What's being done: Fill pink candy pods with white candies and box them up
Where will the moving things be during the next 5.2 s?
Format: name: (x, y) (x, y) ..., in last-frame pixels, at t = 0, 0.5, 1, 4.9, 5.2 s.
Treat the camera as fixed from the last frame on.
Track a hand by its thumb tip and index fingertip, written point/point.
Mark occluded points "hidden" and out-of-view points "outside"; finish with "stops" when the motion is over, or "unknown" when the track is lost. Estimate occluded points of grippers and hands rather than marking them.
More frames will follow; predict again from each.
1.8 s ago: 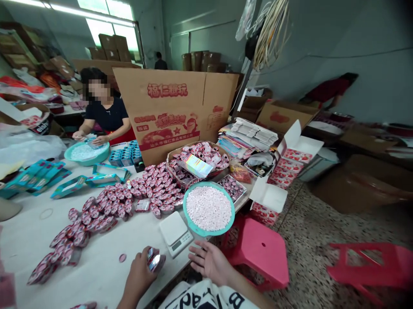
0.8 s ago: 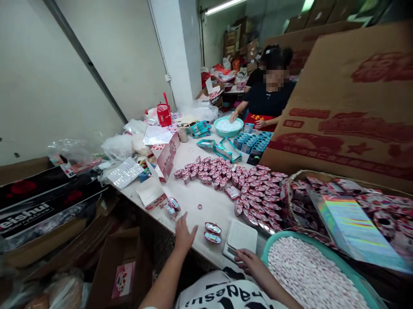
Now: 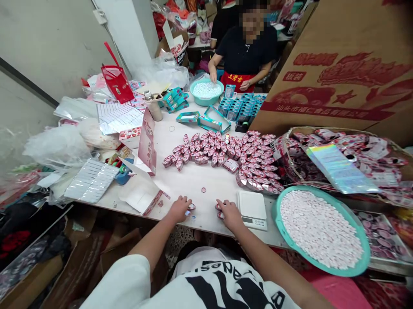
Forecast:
pair of pink candy pods: (220, 210) (219, 215) (199, 220) (200, 200) (200, 200)
pair of pink candy pods: (190, 209) (181, 223) (130, 194) (185, 196) (185, 196)
pink and white display box: (143, 194) (143, 194) (143, 194) (191, 205) (192, 203)
holographic sticker sheet: (340, 169) (340, 169) (340, 169) hidden (325, 165)
left hand: (184, 214)/(190, 204) (183, 227)/(179, 213) (131, 199)/(138, 186) (169, 205)/(168, 210) (209, 208)/(209, 209)
right hand: (223, 215)/(216, 201) (220, 225)/(221, 209) (195, 230)/(200, 214) unknown

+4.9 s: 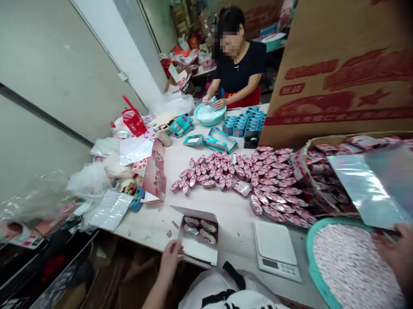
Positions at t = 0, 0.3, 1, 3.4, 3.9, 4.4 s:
holographic sticker sheet: hidden (363, 189) (212, 218) hidden (180, 200) (180, 200)
small holographic sticker strip: hidden hidden hidden outside (284, 283) (324, 255)
left hand: (171, 240)/(172, 245) (208, 248)/(209, 249) (188, 253)/(205, 247) unknown

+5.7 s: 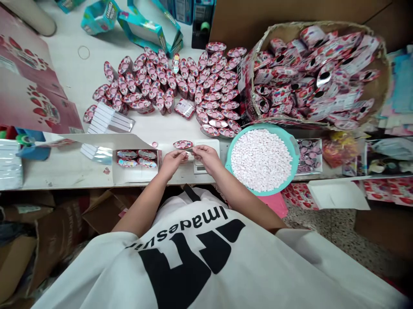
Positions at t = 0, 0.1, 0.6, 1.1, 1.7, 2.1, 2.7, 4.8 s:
pink and white display box: (136, 165) (136, 165) (136, 165) (136, 165) (136, 165) (137, 169) (135, 170) (99, 214)
holographic sticker sheet: (103, 130) (103, 130) (103, 130) (103, 130) (103, 130) (103, 130) (103, 130) (156, 113)
small holographic sticker strip: (188, 151) (187, 150) (184, 145) (182, 143) (186, 144) (179, 147) (143, 179) hidden
pink candy pod: (183, 145) (183, 145) (184, 146) (182, 144) (186, 145) (180, 149) (135, 188) hidden
left hand: (187, 152)/(187, 154) (185, 148)/(185, 151) (179, 143)/(178, 144) (177, 144)/(176, 140) (181, 147)/(186, 137) (158, 180)/(163, 171) (116, 180)/(110, 171) (130, 182)/(122, 173)
right hand: (192, 149)/(194, 149) (191, 147)/(192, 147) (188, 143)/(189, 144) (190, 143)/(193, 138) (188, 142)/(186, 142) (181, 153)/(181, 147) (147, 183)/(138, 177) (245, 164)/(264, 151)

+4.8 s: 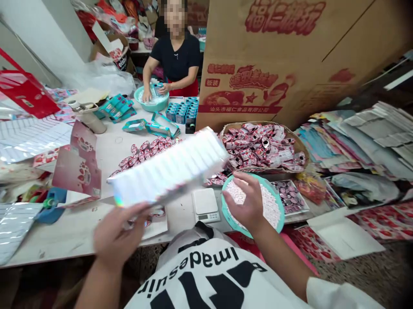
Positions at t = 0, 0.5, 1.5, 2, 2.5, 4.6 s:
holographic sticker sheet: (171, 170) (207, 200) (210, 198) (219, 191) (257, 190) (266, 156)
left hand: (158, 211)/(155, 203) (198, 192)/(200, 184) (202, 195)/(209, 190) (216, 200)/(216, 201) (198, 193)/(190, 194) unknown
right hand: (224, 191)/(227, 181) (219, 195)/(213, 192) (225, 197)/(219, 191) (240, 189)/(232, 184) (280, 189)/(273, 186) (176, 141)/(178, 140)

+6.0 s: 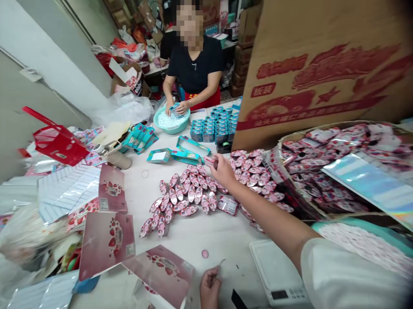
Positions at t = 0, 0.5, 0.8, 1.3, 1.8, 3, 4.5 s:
small holographic sticker strip: (220, 265) (212, 282) (215, 286) (227, 248) (206, 268) outside (242, 299)
pink candy pod: (214, 163) (224, 260) (233, 262) (236, 263) (213, 287) stops
pink candy pod: (227, 204) (227, 204) (221, 205) (225, 224) (230, 268) (233, 280) (244, 290)
left hand: (220, 275)/(216, 273) (213, 282)/(203, 277) (216, 288)/(211, 284) (232, 272)/(235, 261) (215, 282)/(211, 265) outside (245, 307)/(239, 300)
right hand: (210, 166)/(212, 156) (224, 262)/(215, 237) (228, 207)/(226, 198) (230, 231)/(227, 218) (242, 279)/(230, 265) (248, 292)/(229, 272) (251, 291)/(253, 299)

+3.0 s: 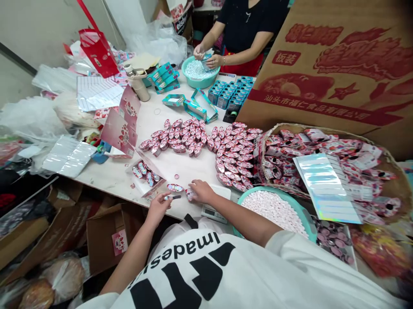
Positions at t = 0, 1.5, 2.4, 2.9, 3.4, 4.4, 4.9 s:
small holographic sticker strip: (173, 197) (189, 197) (192, 197) (182, 199) (179, 189) (140, 182) hidden
pink candy pod: (175, 187) (175, 187) (175, 187) (175, 187) (172, 196) (119, 175) (127, 175)
pink candy pod: (189, 192) (193, 197) (194, 198) (183, 199) (181, 189) (144, 184) (154, 178)
left hand: (175, 197)/(172, 192) (188, 198)/(187, 197) (190, 197)/(191, 196) (177, 202)/(183, 196) (168, 197)/(177, 185) (128, 174)/(119, 174) (134, 174)/(126, 173)
right hand: (194, 198)/(189, 186) (196, 197)/(195, 201) (192, 197)/(192, 195) (188, 201)/(185, 197) (176, 193)/(176, 182) (143, 181)/(143, 182) (150, 179)/(150, 180)

